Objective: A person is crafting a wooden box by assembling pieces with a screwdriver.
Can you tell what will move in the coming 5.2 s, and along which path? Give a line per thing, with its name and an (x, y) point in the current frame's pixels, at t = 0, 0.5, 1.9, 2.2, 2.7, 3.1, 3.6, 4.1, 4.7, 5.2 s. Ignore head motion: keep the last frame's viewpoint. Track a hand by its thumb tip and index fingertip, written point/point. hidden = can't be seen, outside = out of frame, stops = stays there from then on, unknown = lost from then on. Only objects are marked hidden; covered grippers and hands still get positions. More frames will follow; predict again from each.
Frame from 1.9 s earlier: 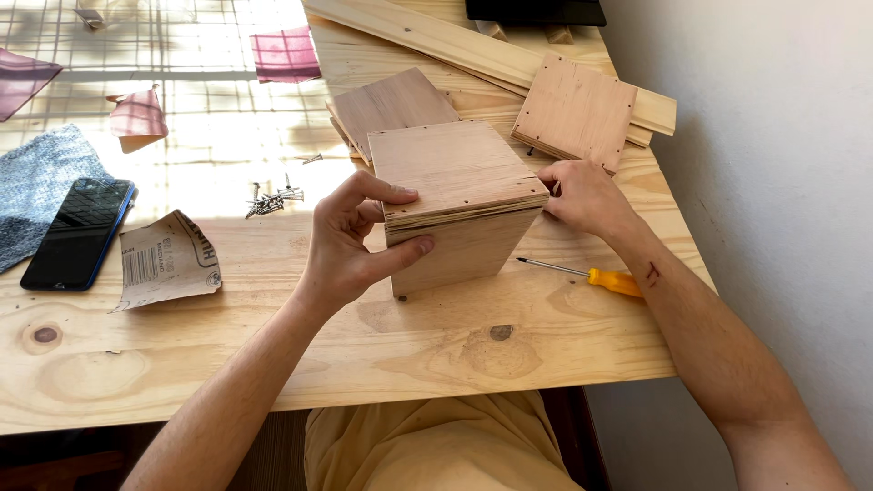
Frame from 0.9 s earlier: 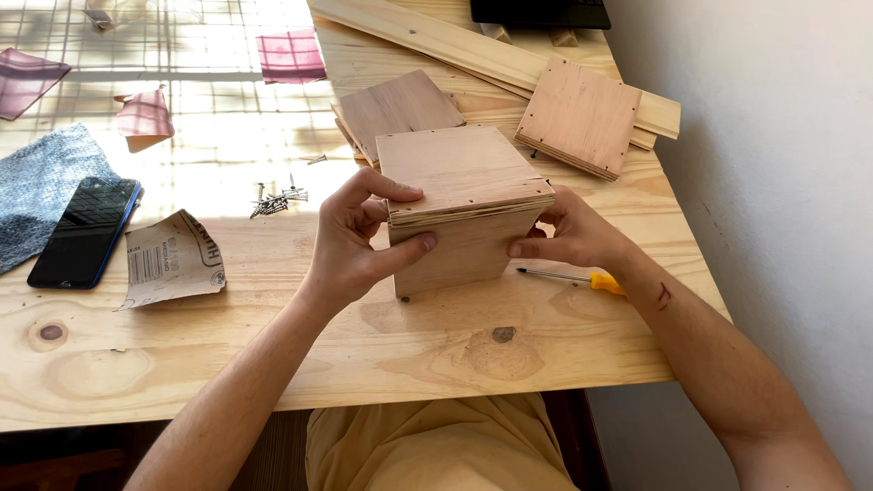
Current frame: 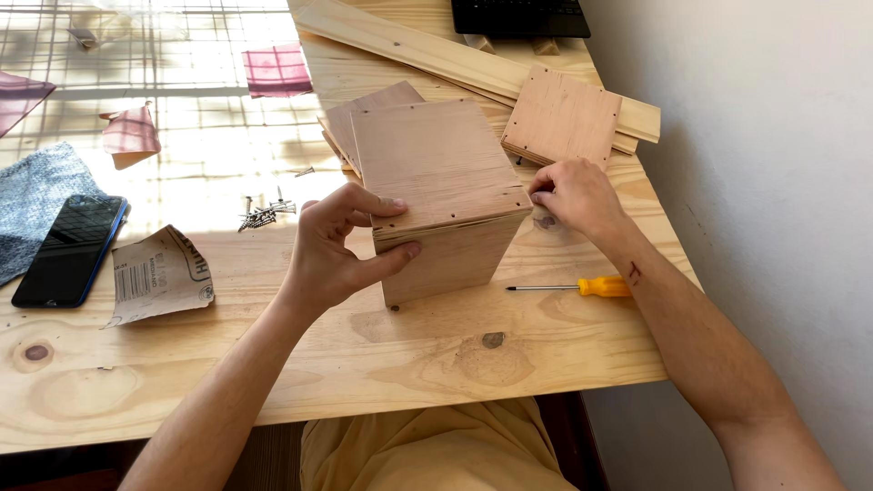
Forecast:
plywood panel with drilled holes: (436, 162) (435, 161) (353, 129) (425, 292) (436, 273) (451, 215) (457, 208) (459, 198) (454, 188) (452, 221)
plain plywood panel: (446, 262) (429, 270) (453, 227) (458, 196) (452, 165) (452, 165) (452, 165) (452, 165) (462, 132) (459, 167)
small black screw: hidden hidden hidden hidden (519, 220) (510, 255) (514, 231) (498, 245) (501, 236) (505, 254)
left hand: (412, 254)/(398, 213) (419, 248)/(402, 218) (369, 239)/(347, 213) (411, 369)/(395, 350) (416, 351)/(407, 307) (446, 274)/(407, 236) (449, 274)/(436, 213) (465, 265)/(461, 188) (478, 168)/(432, 129) (468, 314)/(471, 205)
right hand: (534, 197)/(529, 193) (542, 187)/(536, 186) (485, 178)/(484, 189) (477, 167)/(512, 181) (516, 202)/(488, 206) (520, 271)/(510, 239) (522, 239)/(514, 231) (501, 241)/(492, 242) (505, 227)/(499, 225) (509, 247)/(502, 242)

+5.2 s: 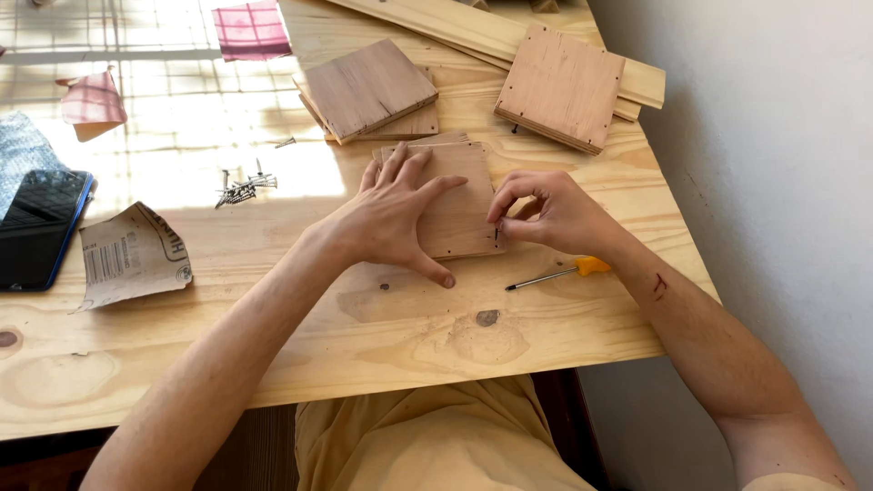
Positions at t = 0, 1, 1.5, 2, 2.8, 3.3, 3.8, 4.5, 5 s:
plain plywood panel: (439, 139) hidden hidden hidden hidden (452, 248) stops
small black screw: (285, 142) (285, 142) (285, 142) (285, 142) (285, 142) hidden hidden (418, 233) (409, 237)
left hand: (457, 297)/(460, 182) (445, 263)/(443, 175) (445, 264)/(443, 176) (451, 257)/(445, 173) (456, 251)/(445, 169) (380, 158)/(381, 148) (301, 155)/(297, 148) (418, 241)/(425, 231) (401, 245)/(404, 242)
right hand: (500, 226)/(493, 221) (497, 229)/(489, 228) (497, 221)/(488, 218) (496, 226)/(488, 227) (511, 177)/(504, 152) (516, 172)/(507, 161) (523, 174)/(510, 166) (524, 182)/(512, 173) (575, 218)/(573, 203)

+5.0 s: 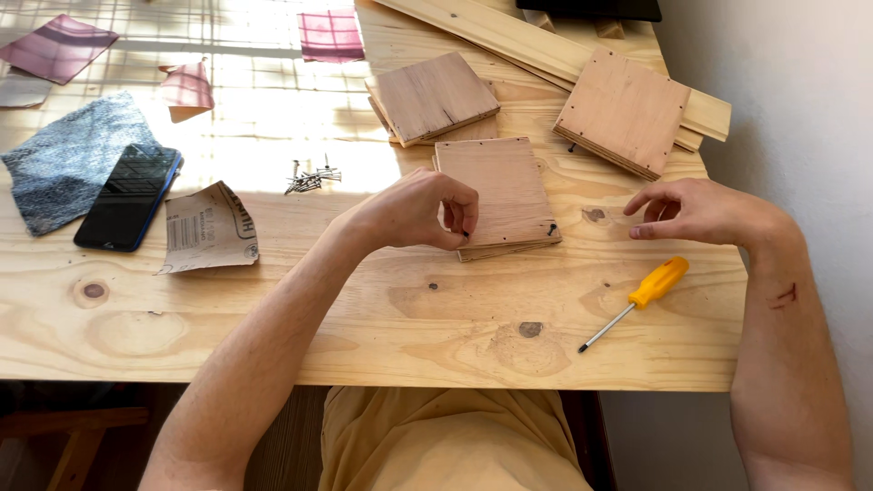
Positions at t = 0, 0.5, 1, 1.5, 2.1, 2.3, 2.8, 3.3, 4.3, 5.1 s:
yellow-handled screwdriver: (638, 299) (638, 299) (638, 299) (638, 299) (638, 299) (638, 299) (638, 299) (643, 297) (573, 177) (571, 185)
left hand: (457, 241)/(461, 239) (356, 149)/(347, 143) (416, 144)/(416, 147) (544, 325)/(543, 301) (478, 227)/(494, 233) (512, 236)/(515, 237) (509, 234)/(497, 240) (524, 239)/(528, 230) (476, 271)/(499, 195) (465, 266)/(489, 178)
right hand: (631, 235)/(629, 220) (619, 236)/(631, 233) (613, 225)/(634, 228) (610, 224)/(628, 222) (610, 225)/(627, 222) (608, 224)/(628, 223) (615, 232)/(624, 221) (653, 304)/(638, 290) (567, 152)/(604, 104) (555, 171)/(605, 120)

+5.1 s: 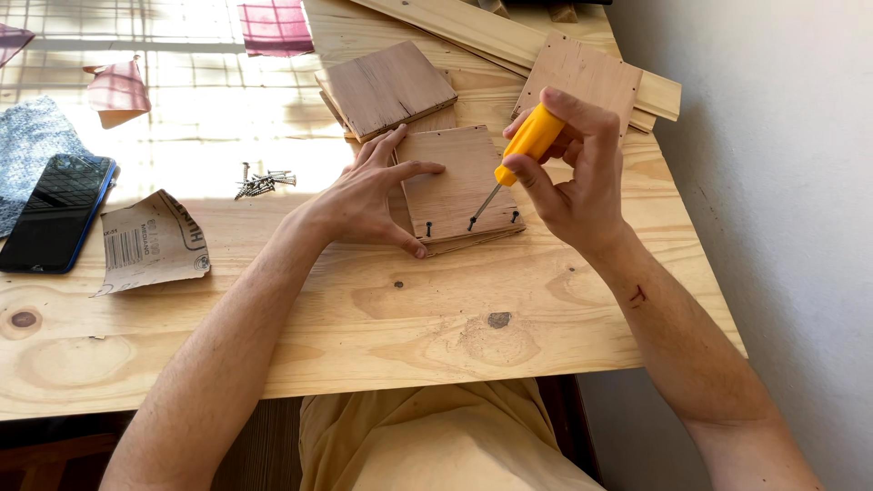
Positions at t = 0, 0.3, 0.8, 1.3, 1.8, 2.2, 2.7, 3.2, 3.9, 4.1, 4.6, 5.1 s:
yellow-handled screwdriver: (507, 173) (504, 169) (514, 173) (513, 175) (517, 176) (507, 180) (516, 181) (507, 184) (451, 161) (455, 154) (452, 172) (442, 180)
right hand: (504, 159)/(548, 104) (509, 154)/(534, 106) (526, 163)/(558, 108) (512, 167)/(565, 111) (511, 162)/(579, 117) (526, 166)/(548, 128) (511, 169)/(582, 128) (509, 175)/(553, 131) (442, 128)/(462, 81) (452, 115)/(476, 64) (445, 139)/(470, 92) (425, 168)/(448, 112)

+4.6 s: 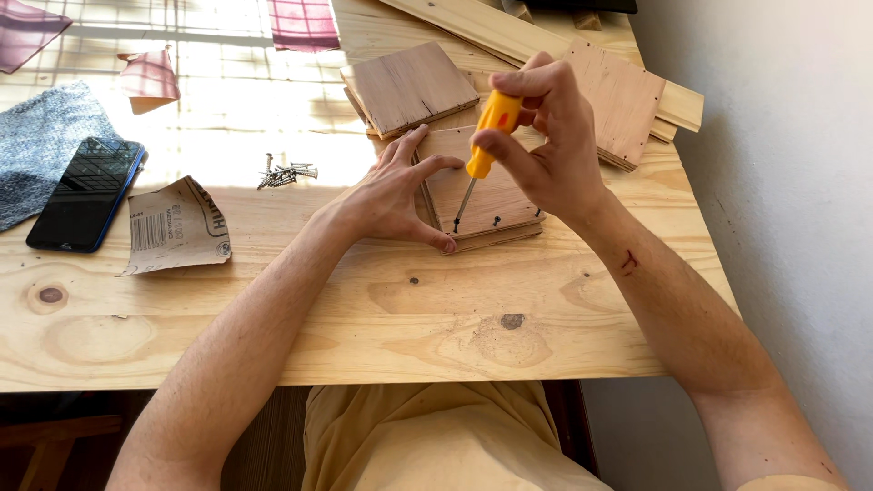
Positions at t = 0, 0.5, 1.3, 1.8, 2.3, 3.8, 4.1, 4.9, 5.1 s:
yellow-handled screwdriver: (479, 166) (471, 174) (479, 166) (485, 168) (594, 143) (588, 160) (585, 160) (593, 153) (595, 158)
right hand: (474, 133)/(502, 87) (453, 161)/(480, 106) (485, 134)/(510, 103) (492, 133)/(509, 104) (607, 97)/(653, 70) (601, 140)/(619, 107) (578, 147)/(607, 104) (601, 136)/(623, 94) (592, 142)/(637, 102)

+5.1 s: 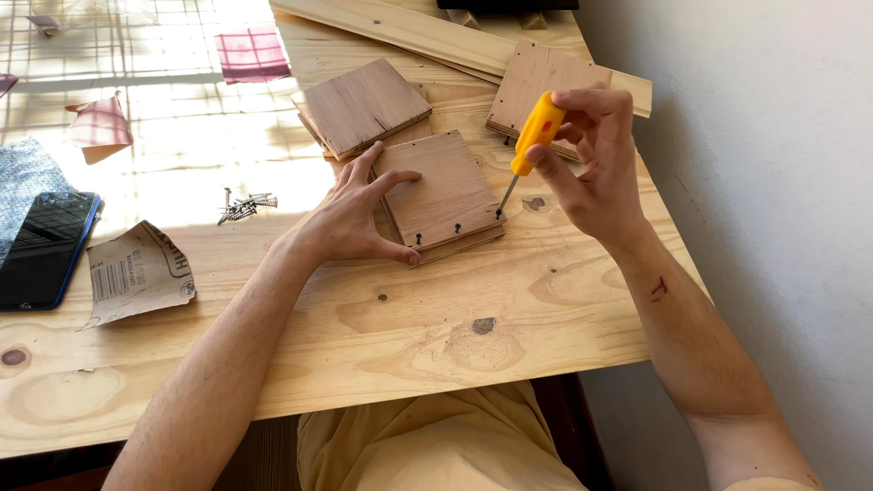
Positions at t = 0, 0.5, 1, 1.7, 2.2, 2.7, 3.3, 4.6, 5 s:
plywood panel with drilled holes: (436, 190) (436, 190) (436, 190) (426, 154) (389, 126) (364, 113) (353, 125) (428, 144) (426, 143)
plain plywood panel: (460, 247) (460, 247) (460, 247) (439, 214) (432, 208) (437, 214) (429, 191) (443, 233) (442, 233)
yellow-handled screwdriver: (522, 164) (573, 116) (556, 195) (545, 203) stops
small black screw: (498, 214) (498, 214) (498, 214) (474, 135) (445, 90) (404, 51) (394, 58) (505, 136) (504, 135)
small black screw: (419, 239) (419, 239) (419, 239) (374, 158) (359, 95) (305, 75) (293, 79) (387, 168) (385, 168)
small black screw: (457, 228) (457, 228) (457, 228) (422, 148) (406, 91) (354, 61) (343, 67) (445, 153) (444, 153)
left hand: (419, 266)/(421, 178) (418, 265)/(421, 177) (432, 268)/(419, 155) (392, 176)/(393, 151) (349, 131)/(339, 117) (322, 121)/(301, 123) (320, 124)/(296, 123) (381, 168)/(381, 166) (379, 165)/(379, 167)
right hand: (527, 145)/(561, 103) (582, 87)/(636, 56) (568, 219)/(574, 196) (427, 206)/(461, 154) (388, 208)/(431, 138) (469, 259)/(433, 152) (455, 191)/(450, 129) (474, 205)/(475, 174) (470, 203)/(472, 179)

